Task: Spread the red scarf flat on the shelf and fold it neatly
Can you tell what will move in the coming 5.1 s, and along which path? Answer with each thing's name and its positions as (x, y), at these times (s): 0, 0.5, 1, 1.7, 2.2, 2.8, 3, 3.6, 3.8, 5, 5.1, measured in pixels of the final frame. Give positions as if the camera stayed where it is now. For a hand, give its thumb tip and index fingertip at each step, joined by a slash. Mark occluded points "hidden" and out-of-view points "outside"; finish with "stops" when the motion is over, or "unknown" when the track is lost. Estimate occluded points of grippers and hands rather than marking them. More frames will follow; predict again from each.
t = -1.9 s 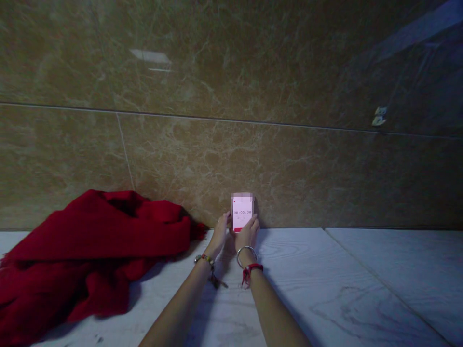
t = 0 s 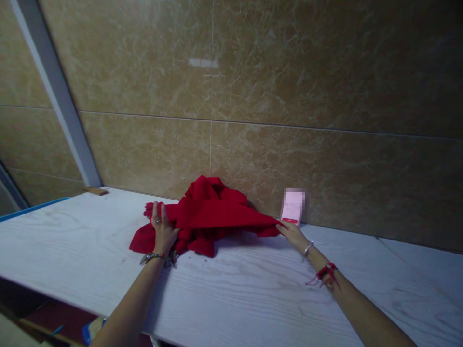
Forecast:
red scarf: (221, 216) (248, 248) (248, 255) (263, 253) (291, 249) (284, 245) (289, 250) (303, 252) (301, 250) (311, 252) (311, 252)
bunch of red fringed cloth: (192, 231) (197, 222) (198, 221) (187, 216) (170, 213) (176, 210) stops
left hand: (185, 220)/(162, 202) (211, 225)/(216, 211) (244, 233)/(252, 221) (216, 222)/(226, 218) (208, 221)/(215, 212) (246, 238)/(243, 219) (241, 233)/(235, 214) (234, 235)/(235, 220) (231, 240)/(233, 225) (256, 249)/(256, 241) (257, 250)/(258, 240)

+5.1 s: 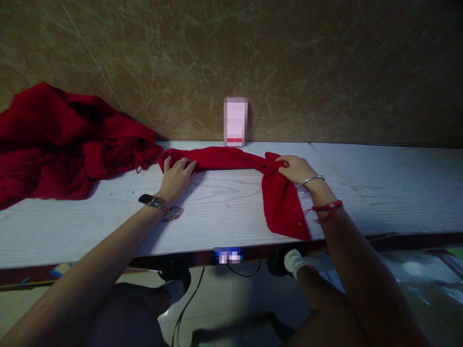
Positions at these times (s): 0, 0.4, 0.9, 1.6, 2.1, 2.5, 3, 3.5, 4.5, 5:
red scarf: (245, 161) (242, 156) (241, 163) (237, 162) (236, 163) (231, 161) (230, 161) (228, 160) (227, 162) (223, 161)
right hand: (280, 168)/(273, 161) (284, 140)/(281, 127) (256, 163)/(257, 148) (248, 178)/(250, 165) (251, 172)/(240, 158) (238, 179)/(225, 166) (239, 177)/(231, 161) (241, 183)/(233, 170) (241, 178)/(234, 161) (241, 160)/(235, 159)

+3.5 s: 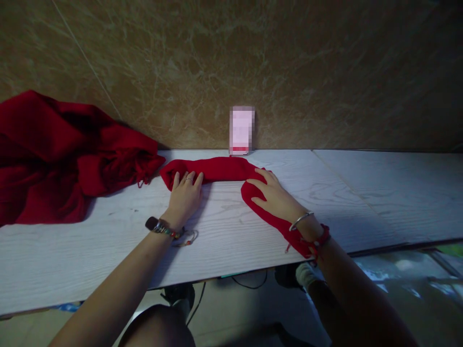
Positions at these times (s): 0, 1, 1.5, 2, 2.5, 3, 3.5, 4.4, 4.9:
red scarf: (237, 172) (236, 173) (234, 174) (232, 174) (233, 173) (234, 182) (237, 189) (217, 195) (218, 192)
left hand: (199, 188)/(202, 175) (198, 188)/(201, 173) (201, 186)/(203, 177) (216, 193)/(219, 190) (230, 185)/(229, 170) (233, 175)/(228, 171) (237, 190)/(232, 183) (182, 190)/(184, 182) (239, 202)/(241, 200)
right hand: (252, 196)/(243, 182) (251, 190)/(243, 172) (254, 173)/(249, 173) (248, 184)/(245, 174) (245, 187)/(238, 183) (246, 180)/(240, 183) (238, 198)/(245, 200) (266, 189)/(273, 199) (247, 206)/(248, 209)

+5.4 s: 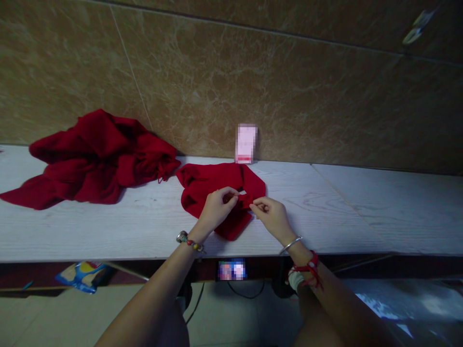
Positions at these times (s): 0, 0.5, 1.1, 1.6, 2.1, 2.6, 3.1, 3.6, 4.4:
red scarf: (221, 187) (226, 195) (215, 190) (215, 190) (216, 189) (217, 186) (224, 196) (232, 195) (226, 187)
left hand: (235, 199)/(240, 198) (204, 184)/(209, 180) (243, 202)/(246, 200) (242, 202)/(245, 197) (238, 200)/(242, 198) (236, 200)/(239, 198) (208, 190)/(204, 182) (190, 196)/(190, 188) (236, 200)/(237, 193)
right hand: (251, 205)/(252, 210) (271, 196)/(271, 200) (253, 203)/(245, 202) (249, 204)/(239, 201) (250, 204)/(250, 207) (252, 204)/(253, 205) (259, 195)/(257, 197) (282, 186)/(283, 191) (284, 193)/(284, 196)

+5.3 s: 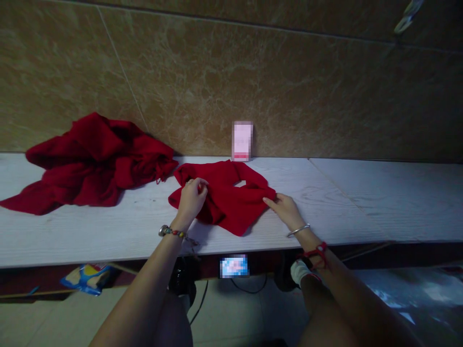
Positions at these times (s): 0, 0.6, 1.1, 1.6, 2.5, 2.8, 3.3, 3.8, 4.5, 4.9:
red scarf: (224, 196) (227, 200) (227, 201) (228, 193) (214, 189) stops
left hand: (203, 187)/(209, 185) (219, 193)/(211, 205) (222, 202)/(215, 210) (203, 174)/(202, 181) (240, 197)/(238, 198) (241, 204)/(241, 199) (238, 203)/(241, 201) (238, 197)/(239, 202) stops
right hand: (263, 197)/(267, 201) (268, 192)/(272, 194) (264, 193)/(267, 195) (278, 184)/(280, 189) (252, 203)/(240, 199) (255, 203)/(244, 198) (253, 204)/(243, 201) (246, 205)/(244, 203) (246, 205)/(250, 204) (246, 205)/(249, 209)

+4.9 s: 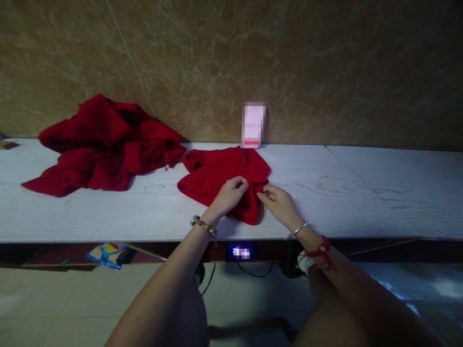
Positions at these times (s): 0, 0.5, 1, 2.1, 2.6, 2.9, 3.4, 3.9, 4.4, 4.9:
red scarf: (224, 174) (236, 176) stops
left hand: (247, 184)/(248, 189) (206, 167)/(203, 168) (187, 169)/(184, 171) (229, 204)/(231, 205) (206, 174)/(214, 177) (176, 166)/(176, 165) (188, 186)/(194, 180) (221, 198)/(225, 191) (218, 193)/(223, 190) (191, 172)/(198, 168)
right hand: (257, 194)/(260, 198) (296, 180)/(296, 185) (310, 180)/(310, 185) (257, 209)/(256, 210) (277, 189)/(273, 195) (310, 174)/(308, 177) (291, 191)/(285, 191) (257, 202)/(253, 194) (253, 200)/(250, 203) (284, 181)/(279, 184)

